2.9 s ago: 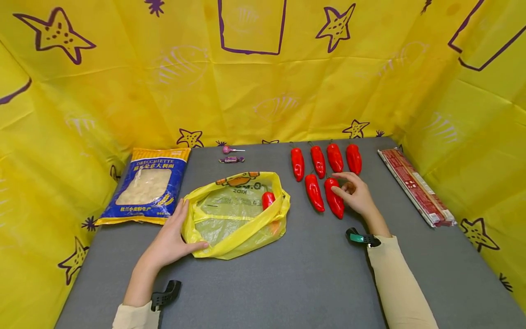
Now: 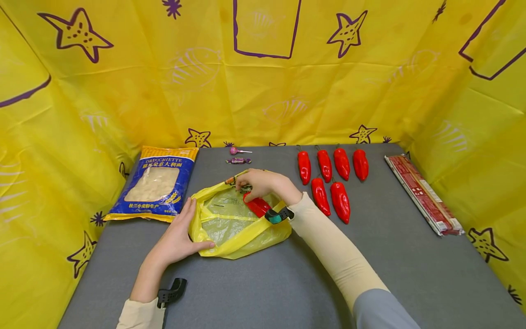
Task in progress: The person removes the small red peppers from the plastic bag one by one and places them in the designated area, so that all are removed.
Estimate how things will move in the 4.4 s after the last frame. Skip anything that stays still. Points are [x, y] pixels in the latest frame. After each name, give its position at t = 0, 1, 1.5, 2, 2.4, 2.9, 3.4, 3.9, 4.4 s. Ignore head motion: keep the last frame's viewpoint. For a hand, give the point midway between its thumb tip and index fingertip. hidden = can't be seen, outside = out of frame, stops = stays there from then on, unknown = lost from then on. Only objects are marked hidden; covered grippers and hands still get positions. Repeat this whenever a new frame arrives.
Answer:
small red pepper: [260, 207] [257, 203] [257, 199] [257, 197] [267, 192] [296, 198] [307, 211] [331, 198] [362, 190]
right hand: [239, 198] [237, 196] [238, 191] [240, 186] [254, 177] [284, 181] [298, 193] [324, 179] [358, 172]

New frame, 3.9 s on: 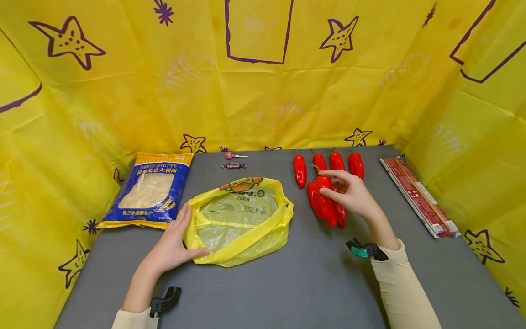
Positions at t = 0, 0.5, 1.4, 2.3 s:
small red pepper: [326, 201] [357, 193] [360, 207] [360, 206]
right hand: [318, 183] [353, 175] [356, 191] [356, 191]

